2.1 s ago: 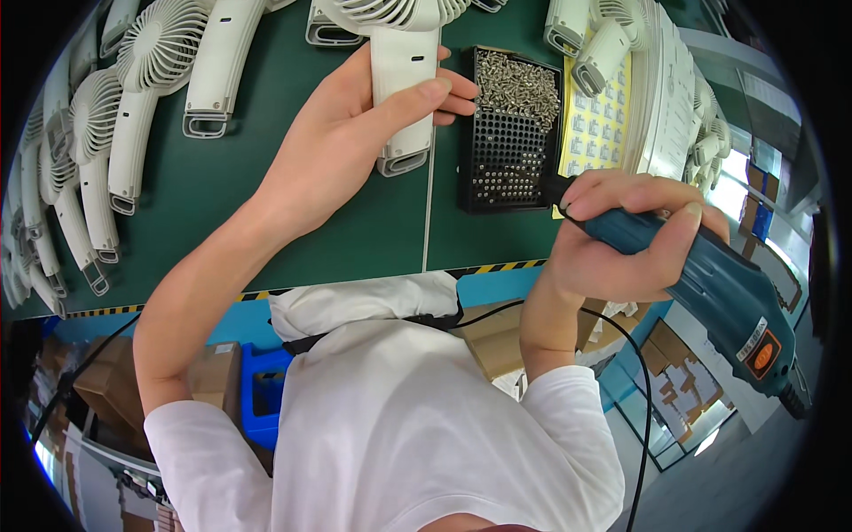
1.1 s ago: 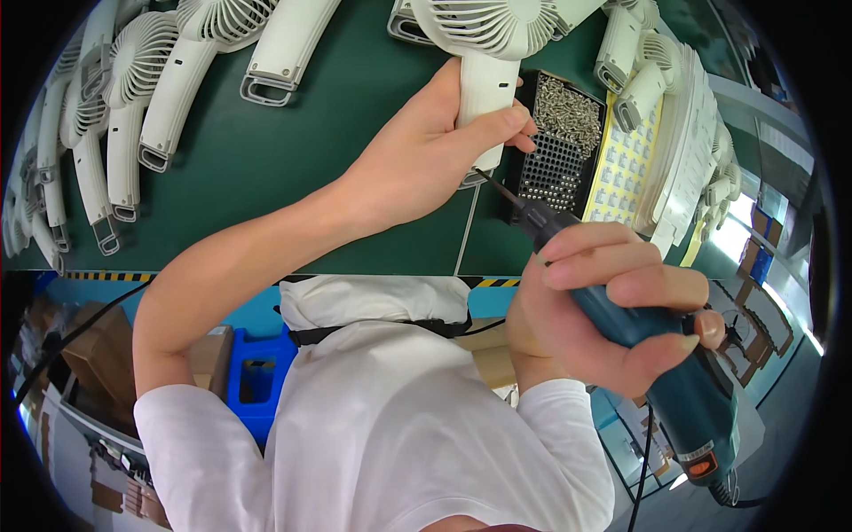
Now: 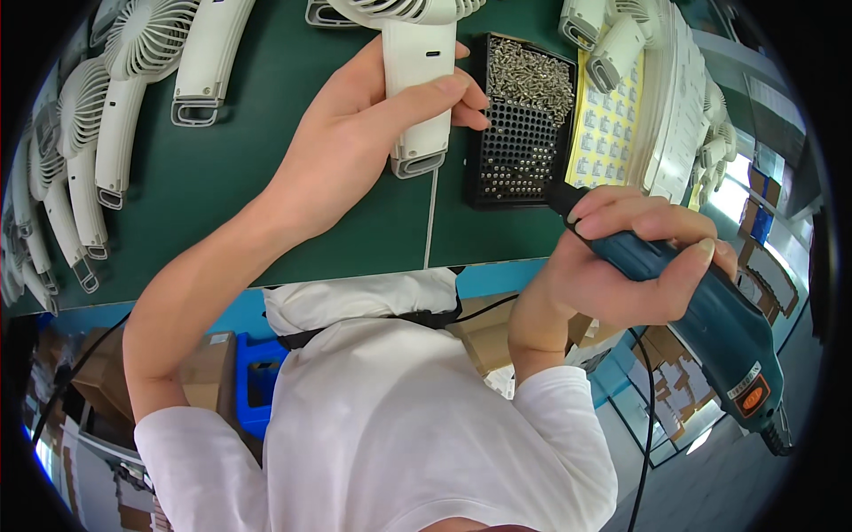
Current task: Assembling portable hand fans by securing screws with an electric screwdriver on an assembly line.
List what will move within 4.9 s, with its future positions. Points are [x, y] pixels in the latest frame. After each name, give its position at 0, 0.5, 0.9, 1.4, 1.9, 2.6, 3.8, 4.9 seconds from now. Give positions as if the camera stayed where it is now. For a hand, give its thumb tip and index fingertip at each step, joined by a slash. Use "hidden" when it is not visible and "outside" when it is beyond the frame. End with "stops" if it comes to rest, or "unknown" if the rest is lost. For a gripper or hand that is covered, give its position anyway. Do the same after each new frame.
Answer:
teal electric screwdriver: [692, 299] [692, 303] [693, 302] [671, 317] [642, 322] [638, 308] [695, 116] [697, 98]
right hand: [712, 265]/[728, 230] [709, 280]/[727, 241] [711, 273]/[713, 229] [722, 346]/[741, 290] [706, 381]/[735, 310] [690, 337]/[709, 269] [715, 101]/[693, 69] [710, 72]/[679, 80]

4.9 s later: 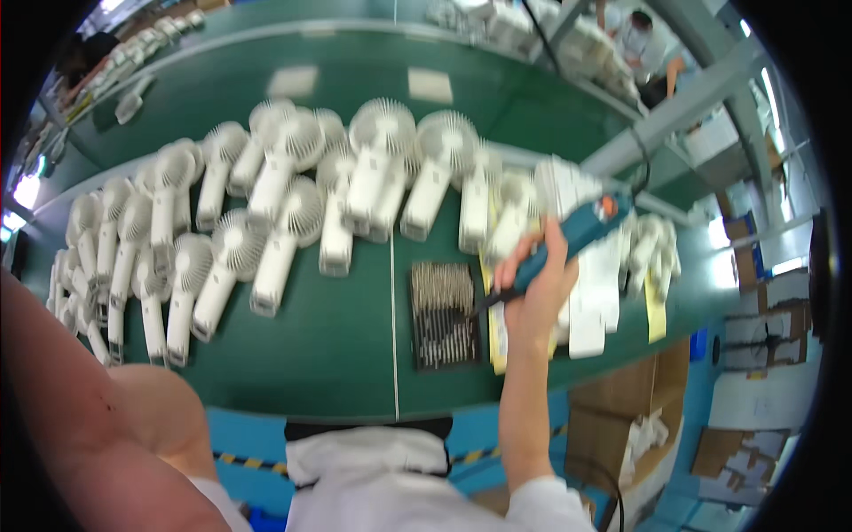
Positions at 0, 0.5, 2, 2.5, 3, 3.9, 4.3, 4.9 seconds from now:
teal electric screwdriver: [566, 242] [577, 246] [527, 187] [450, 91] [461, 117] [537, 140] stops
white hand fan: [284, 157] [284, 157] [284, 157] [284, 157] [301, 137] [304, 118] [302, 106] [311, 177]
pair of white hand fans: [437, 166] [437, 166] [437, 166] [437, 166] [437, 166] [452, 145] [476, 140] [656, 316]
right hand: [553, 221]/[538, 242] [565, 229]/[550, 242] [526, 202]/[544, 184] [457, 107]/[461, 83] [476, 123]/[495, 108] [405, 195]/[470, 156] [433, 193]/[484, 152] [632, 327]/[658, 327]

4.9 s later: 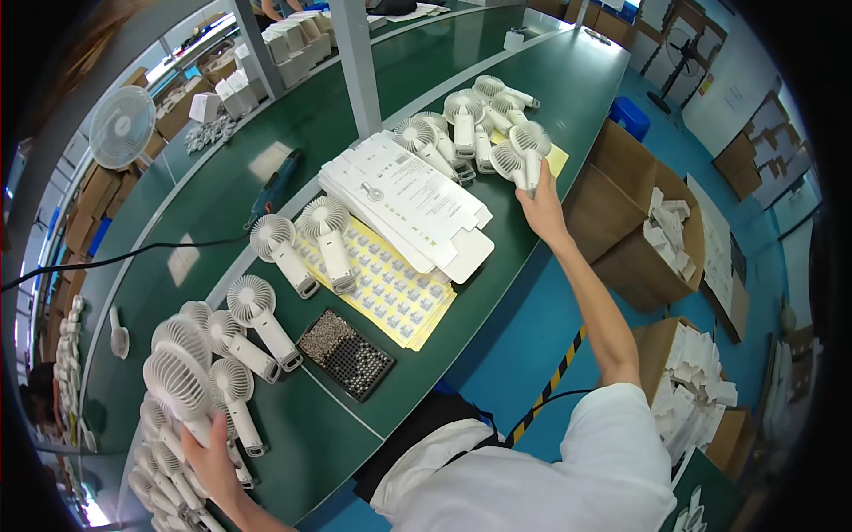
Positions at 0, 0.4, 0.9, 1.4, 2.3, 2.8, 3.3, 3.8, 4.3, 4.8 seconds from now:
white hand fan: [184, 388] [254, 337] [431, 221] [530, 111] [585, 121] hidden hidden hidden hidden hidden
pair of white hand fans: [523, 157] [549, 116] [544, 125] [544, 125] [544, 125] hidden hidden hidden hidden hidden
pair of white hand fans: [305, 247] [305, 247] [305, 247] [305, 247] [305, 247] [305, 247] [305, 247] [307, 235] [412, 182] [539, 79]
left hand: [218, 414]/[199, 399] [288, 373]/[263, 353] [444, 270]/[403, 239] [407, 303]/[383, 260] [287, 363]/[254, 360] [241, 379]/[217, 377] [253, 411]/[228, 401] [233, 421]/[217, 413] [257, 419]/[253, 404] [252, 388]/[247, 403]
right hand: [519, 185]/[543, 156] [540, 139]/[559, 123] [476, 239]/[466, 221] [511, 120]/[514, 119] [563, 123]/[583, 123] [537, 98]/[553, 95] [300, 263]/[323, 224] [333, 256]/[353, 226] [447, 222]/[469, 195] [533, 91]/[557, 89]

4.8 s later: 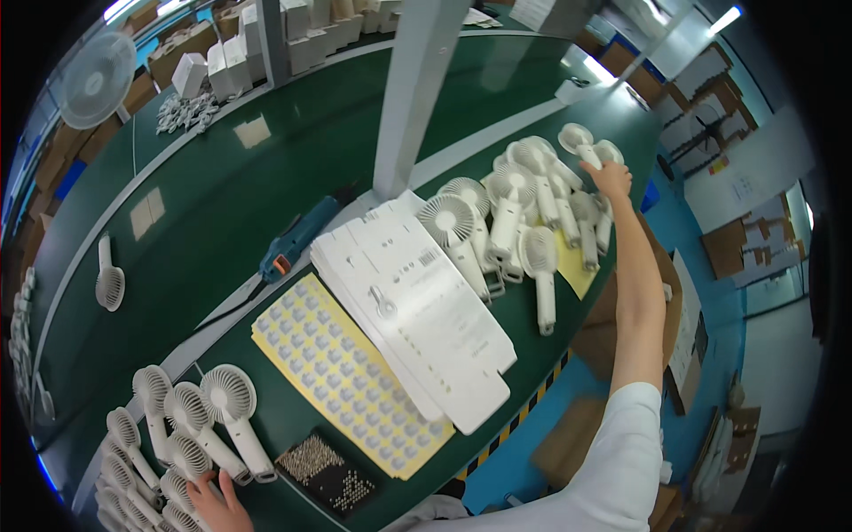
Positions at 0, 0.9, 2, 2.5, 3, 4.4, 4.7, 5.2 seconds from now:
bunch of white hand fans: [220, 422] [218, 426] [198, 417] [181, 424] [606, 211] hidden hidden hidden
white hand fan: [154, 406] [159, 393] [153, 387] [160, 405] [167, 422] [288, 457] [465, 282] [598, 202]
left hand: [220, 477]/[214, 483] [193, 418]/[151, 393] [170, 398]/[139, 371] [157, 393]/[135, 365] [158, 399]/[133, 376] [301, 460]/[199, 422] [361, 475]/[311, 436] [173, 294]/[163, 283]
right hand: [581, 163]/[603, 166] [242, 461]/[247, 417] [217, 456]/[228, 421] [219, 466]/[223, 434] [595, 239]/[611, 206] [431, 429]/[399, 388] [482, 373]/[489, 327] [589, 188]/[600, 192]

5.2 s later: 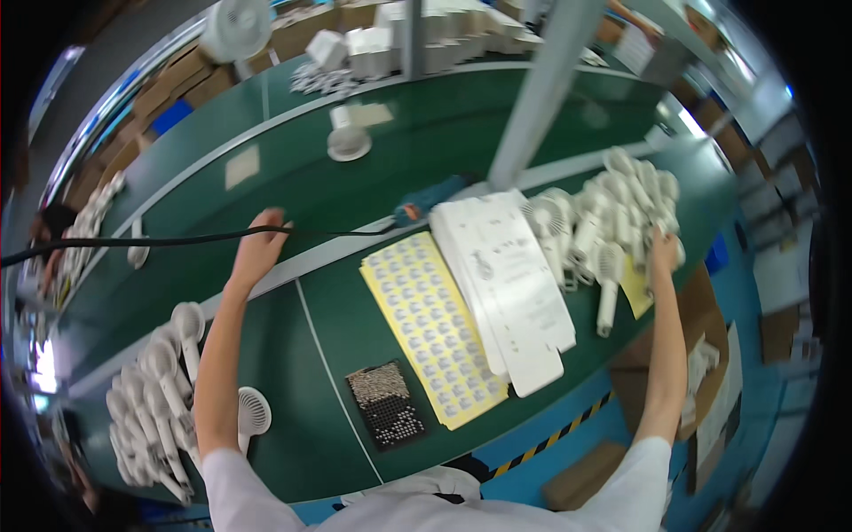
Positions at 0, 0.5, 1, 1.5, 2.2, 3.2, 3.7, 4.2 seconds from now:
teal electric screwdriver: [430, 199] [430, 199] [430, 199] [430, 199] [430, 199] [422, 200] [458, 181] [390, 142]
white hand fan: [346, 136] [344, 128] [228, 295] outside [623, 269] hidden hidden hidden
white hand fan: [250, 419] [250, 419] [250, 419] [250, 419] [250, 419] [246, 413] [191, 389] [222, 375]
left hand: [289, 225]/[281, 215] [363, 146]/[336, 127] [180, 270]/[194, 238] [415, 480]/[467, 414] outside [262, 427]/[238, 415] [218, 400]/[191, 395] [247, 393]/[222, 380]
right hand: [657, 225]/[666, 232] [665, 240]/[669, 234] [585, 279]/[594, 256] [495, 427]/[497, 373] [616, 285]/[633, 274] [442, 202]/[430, 176] [479, 181]/[450, 161] [406, 166]/[405, 130]

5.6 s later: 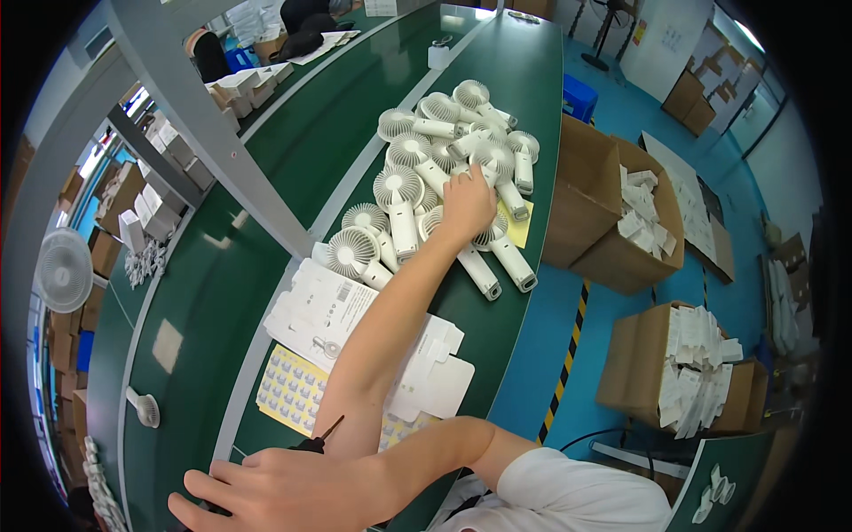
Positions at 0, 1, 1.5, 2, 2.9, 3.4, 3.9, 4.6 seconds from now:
teal electric screwdriver: [266, 472] outside outside outside outside outside [304, 503] [294, 526]
white hand fan: [144, 407] [144, 407] [160, 351] [188, 346] [216, 440] [291, 457] [295, 464] [290, 453]
left hand: [493, 191]/[479, 169] [176, 361]/[159, 365] [170, 360]/[150, 372] [185, 367]/[180, 377] [226, 469]/[231, 457] [311, 488]/[313, 482] [322, 500]/[322, 494] [316, 491]/[303, 482]
right hand: outside/[180, 496] [217, 404]/[212, 362] [236, 448]/[218, 422] [229, 430]/[215, 404] [197, 419]/[198, 412] [264, 425]/[281, 429] [284, 445]/[287, 435] [288, 444]/[307, 453]

